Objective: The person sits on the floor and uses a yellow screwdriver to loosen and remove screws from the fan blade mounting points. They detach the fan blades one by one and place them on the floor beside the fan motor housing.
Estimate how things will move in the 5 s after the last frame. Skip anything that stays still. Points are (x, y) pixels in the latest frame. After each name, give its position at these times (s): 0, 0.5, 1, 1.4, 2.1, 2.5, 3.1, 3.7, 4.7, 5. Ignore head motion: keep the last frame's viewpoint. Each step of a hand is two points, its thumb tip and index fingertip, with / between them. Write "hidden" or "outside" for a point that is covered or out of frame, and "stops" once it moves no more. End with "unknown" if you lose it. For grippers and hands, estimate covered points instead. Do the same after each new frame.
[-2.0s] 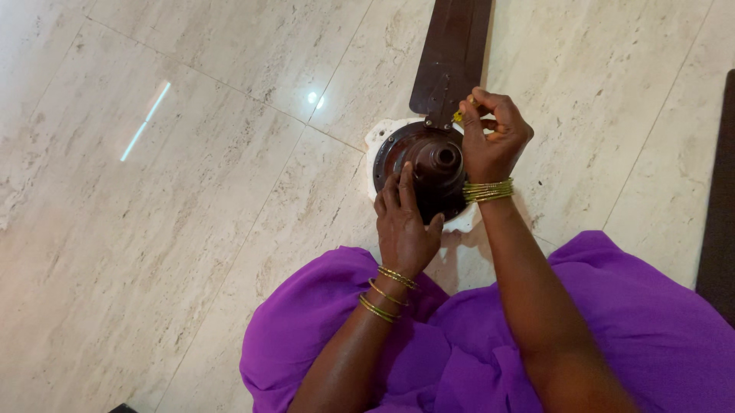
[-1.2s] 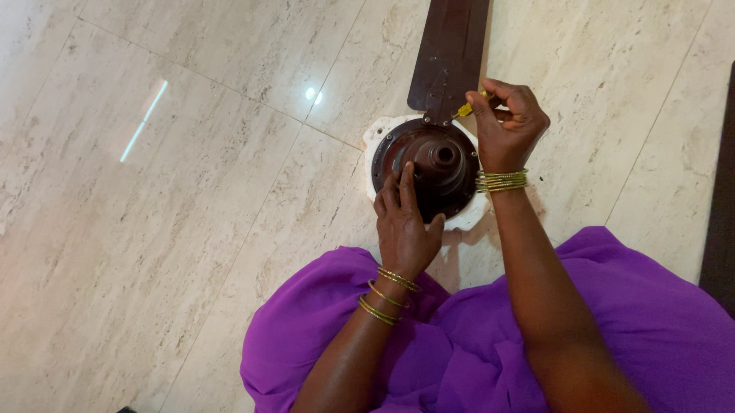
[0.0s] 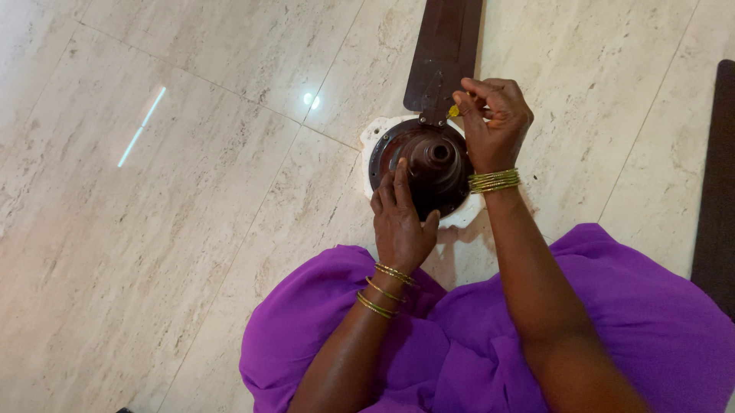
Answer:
left hand: (436, 216)/(398, 159) (436, 214)/(403, 157) (443, 210)/(449, 153) (439, 193)/(432, 162) (449, 206)/(404, 142) (461, 205)/(428, 139) (450, 193)/(426, 144) (448, 193)/(424, 142) (440, 196)/(402, 140) (439, 196)/(399, 141)
right hand: (455, 94)/(464, 80) (471, 96)/(474, 86) (469, 100)/(471, 85) (468, 99)/(474, 80) (469, 97)/(477, 77) (463, 103)/(467, 83) (468, 96)/(476, 79) (476, 90)/(480, 71) (486, 106)/(495, 88) (482, 106)/(491, 92)

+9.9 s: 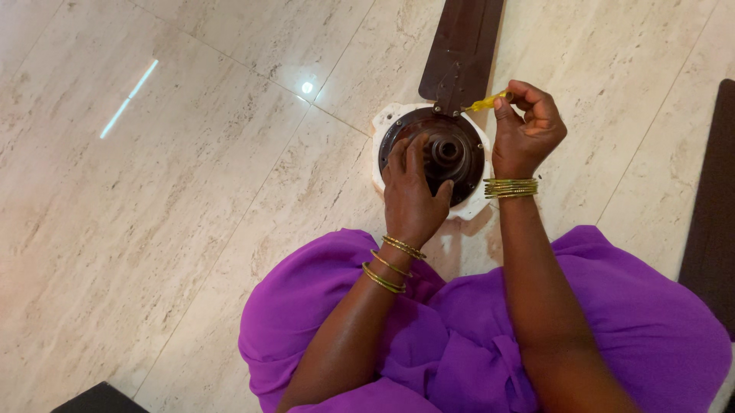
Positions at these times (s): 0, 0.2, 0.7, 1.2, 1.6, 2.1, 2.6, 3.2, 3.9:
yellow screwdriver: (485, 103) (484, 101) (485, 103) (487, 107) (524, 107) (485, 120) (479, 122) (469, 124) (470, 123)
left hand: (449, 187)/(422, 135) (449, 188)/(421, 134) (449, 188)/(423, 137) (449, 189)/(422, 138) (447, 188)/(421, 139) (447, 187)/(421, 138) (446, 186)/(423, 141) (446, 188)/(422, 142) (438, 165)/(419, 145)
right hand: (494, 96)/(511, 85) (495, 96)/(509, 84) (499, 96)/(511, 84) (500, 95)/(518, 88) (556, 92)/(549, 88) (461, 115)/(474, 112) (453, 121)/(469, 120) (455, 125)/(459, 118) (454, 122)/(461, 120)

